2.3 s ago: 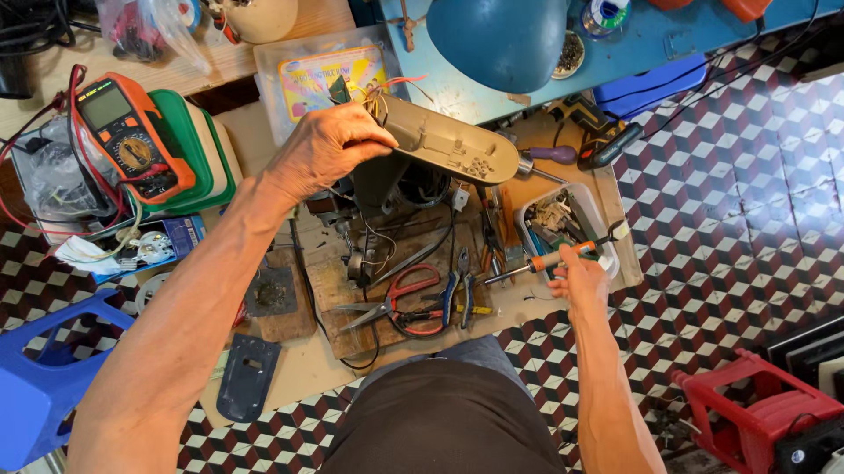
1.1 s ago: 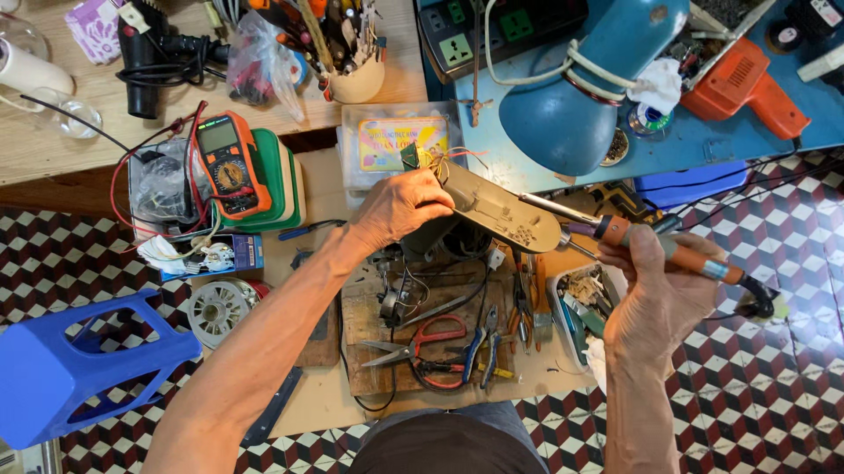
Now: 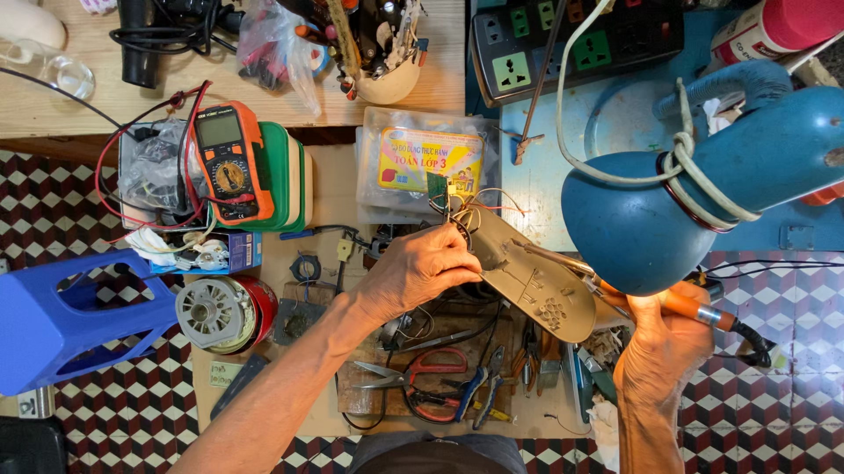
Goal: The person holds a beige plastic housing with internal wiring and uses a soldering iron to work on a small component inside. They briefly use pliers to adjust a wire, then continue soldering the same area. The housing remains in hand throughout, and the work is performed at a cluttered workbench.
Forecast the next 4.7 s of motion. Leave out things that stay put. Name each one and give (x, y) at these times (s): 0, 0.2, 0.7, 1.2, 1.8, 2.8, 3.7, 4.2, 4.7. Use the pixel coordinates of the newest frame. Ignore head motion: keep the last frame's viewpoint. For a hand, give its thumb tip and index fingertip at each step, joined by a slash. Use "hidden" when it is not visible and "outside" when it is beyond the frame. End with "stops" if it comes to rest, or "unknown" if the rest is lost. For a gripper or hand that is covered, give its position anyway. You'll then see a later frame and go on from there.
beige plastic housing with wiring: (517, 270) (520, 272) (520, 274) (514, 277) (506, 270) (506, 270) (506, 270) (509, 264) (498, 255)
orange-handled soldering iron: (630, 292) (629, 288) (617, 281) (628, 295) (753, 416) outside (677, 441) (700, 414) (690, 309)
left hand: (476, 282)/(475, 268) (478, 281)/(477, 267) (479, 283)/(476, 270) (469, 289)/(472, 271) (430, 322)/(434, 314) (421, 397)/(415, 396) (450, 402)/(447, 376) (512, 312)/(490, 274) (507, 295)/(464, 266)
right hand: (639, 284)/(657, 280) (634, 281)/(653, 275) (621, 276)/(640, 260) (647, 294)/(658, 299) (794, 439)/(790, 433) outside outside/(713, 464) (751, 443)/(730, 430) (739, 315)/(728, 312)

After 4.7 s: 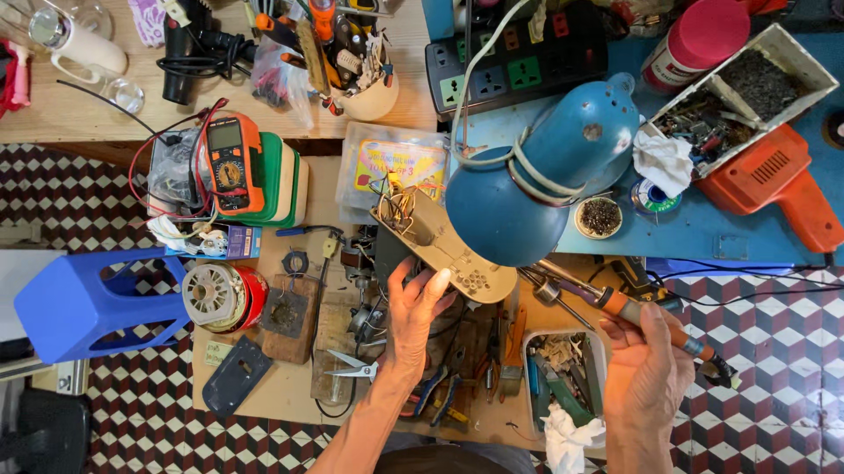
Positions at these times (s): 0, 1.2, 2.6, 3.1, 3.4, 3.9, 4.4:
beige plastic housing with wiring: (442, 246) (351, 288) (329, 272) (322, 261) (313, 252) (327, 261) (397, 297)
orange-handled soldering iron: (620, 305) (603, 306) (533, 379) (532, 387) (530, 387) (541, 393) (541, 393)
left hand: (438, 278)/(414, 257) (323, 312)/(329, 287) (298, 293)/(306, 268) (290, 280)/(301, 256) (283, 270)/(285, 270) (298, 278)/(309, 253) (392, 322)/(384, 285)
right hand: (655, 308)/(651, 308) (640, 311)/(631, 307) (543, 349)/(540, 355) (537, 356)/(536, 361) (539, 356)/(539, 365) (610, 370)/(605, 371) (542, 250)/(558, 231)

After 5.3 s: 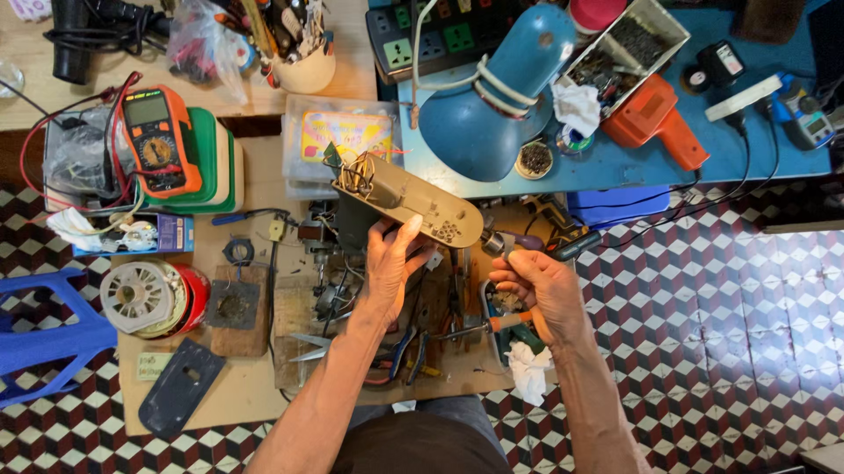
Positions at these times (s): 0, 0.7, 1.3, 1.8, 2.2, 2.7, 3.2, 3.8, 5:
beige plastic housing with wiring: (409, 205) (395, 240) (431, 272) (433, 257) (402, 245) (395, 176) (393, 183) stops
red-handled scissors: (336, 350) (336, 350) (336, 350) (336, 350) (336, 350) (336, 350) (336, 350) (333, 349) (408, 406)
small flat plastic scrap: (508, 246) (408, 328) (304, 344) (329, 328) (316, 331) (324, 331) (283, 345) (263, 360) (361, 323)
left hand: (415, 223)/(402, 211) (388, 339)/(402, 329) (287, 351)/(297, 335) (311, 339)/(325, 324) (295, 342)/(307, 327) (307, 344)/(319, 330) (258, 355)/(267, 343) (237, 370)/(250, 366) (336, 340)/(347, 328)
right hand: (519, 256)/(506, 259) (409, 346)/(408, 347) (447, 299)/(434, 286) (416, 233)/(417, 228) (329, 240)/(358, 219) (321, 207)/(352, 163) (384, 396)/(388, 375) (347, 361)/(351, 324) (379, 427)/(407, 401)

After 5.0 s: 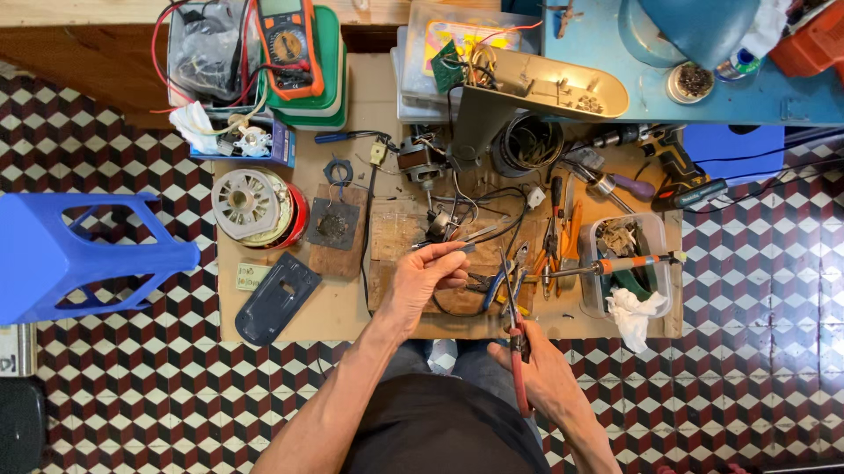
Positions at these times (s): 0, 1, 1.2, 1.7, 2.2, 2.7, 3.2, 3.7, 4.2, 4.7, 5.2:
red-handled scissors: (516, 332) (532, 280) (513, 293) (501, 285) (516, 274) (530, 263) (541, 263) (544, 265) (553, 264) (533, 270) (583, 300)
small flat plastic scrap: (468, 248) (519, 232) (510, 231) hidden hidden hidden hidden hidden hidden hidden hidden
left hand: (456, 254)/(462, 247) (511, 236)/(515, 233) (498, 230)/(501, 223) (489, 214)/(493, 219) (512, 207)/(509, 212) (526, 201)/(518, 208) (549, 195)/(539, 203) (544, 198)/(534, 206) (550, 204)/(541, 217) (534, 202)/(531, 220) (561, 123)/(554, 119)
right hand: (491, 347)/(511, 329) (514, 297)/(532, 290) (495, 302)/(509, 301) (486, 291)/(482, 297) (496, 282)/(497, 294) (514, 268)/(502, 290) (523, 268)/(516, 285) (523, 266)/(519, 285) (537, 262)/(525, 281) (523, 273)/(512, 301) (569, 305)/(562, 329)

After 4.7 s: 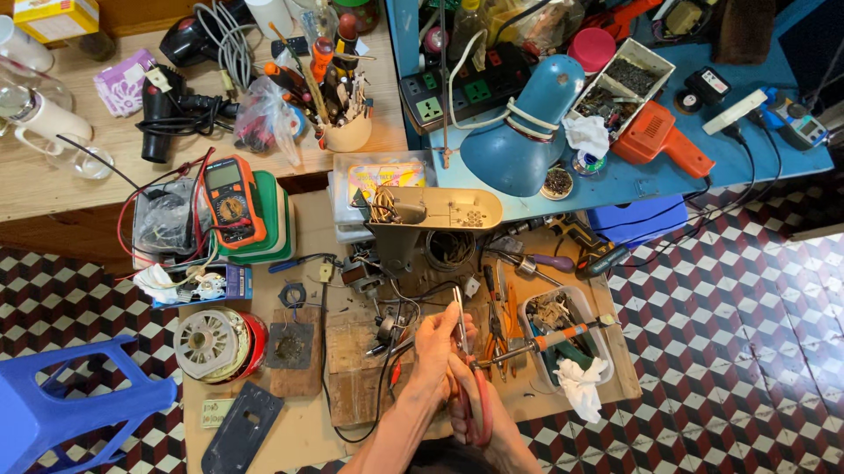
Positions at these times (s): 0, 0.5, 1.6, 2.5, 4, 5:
orange-handled soldering iron: (545, 341) (545, 341) (545, 341) (545, 341) (635, 274) (596, 231)
red-handled scissors: (470, 361) (522, 380) (530, 344) (414, 356) (423, 344) (423, 344)
left hand: (453, 301)/(459, 314) (451, 239)/(448, 234) (438, 183)/(440, 177) (421, 146)/(427, 145) (410, 290)/(411, 290) (415, 201)/(359, 215)
right hand: (461, 365)/(458, 394) (511, 388)/(512, 413) (514, 344)/(517, 369) (405, 381)/(428, 363) (657, 266)/(664, 260) (613, 232)/(616, 221)

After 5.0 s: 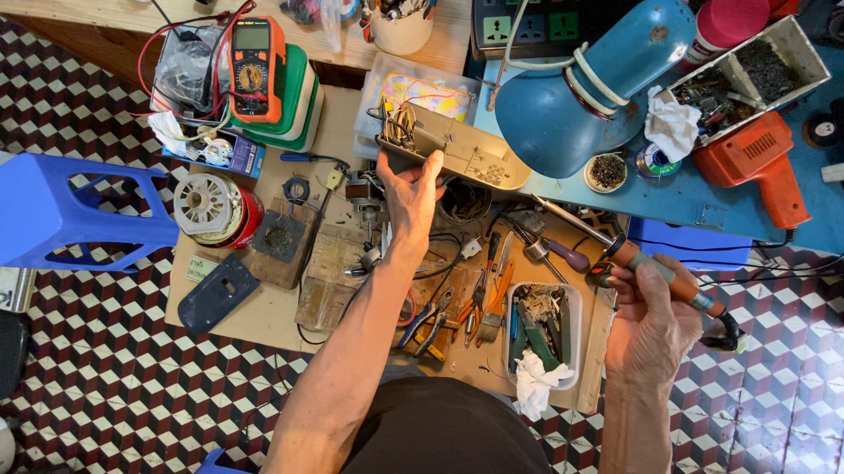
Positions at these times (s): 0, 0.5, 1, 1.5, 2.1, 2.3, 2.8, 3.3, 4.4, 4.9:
beige plastic housing with wiring: (455, 149) (459, 183) stops
orange-handled soldering iron: (630, 257) (583, 223) (551, 196) (543, 194) (585, 217) (577, 219) (569, 213) (553, 208) (544, 203) (544, 204)
left hand: (440, 149)/(379, 142) (439, 179)/(396, 138) (447, 179)/(399, 144) (446, 184)/(401, 150) (443, 189)/(408, 151) (441, 190)/(409, 153) (439, 191)/(404, 155) stops
right hand: (648, 269)/(659, 255) (601, 238)/(613, 228) (567, 200)/(576, 193) (554, 194)/(562, 193) (593, 214)/(596, 211) (574, 216)/(576, 213) (563, 210)/(568, 203) (556, 205)/(567, 203) (553, 197)/(561, 198) (555, 194)/(563, 194)

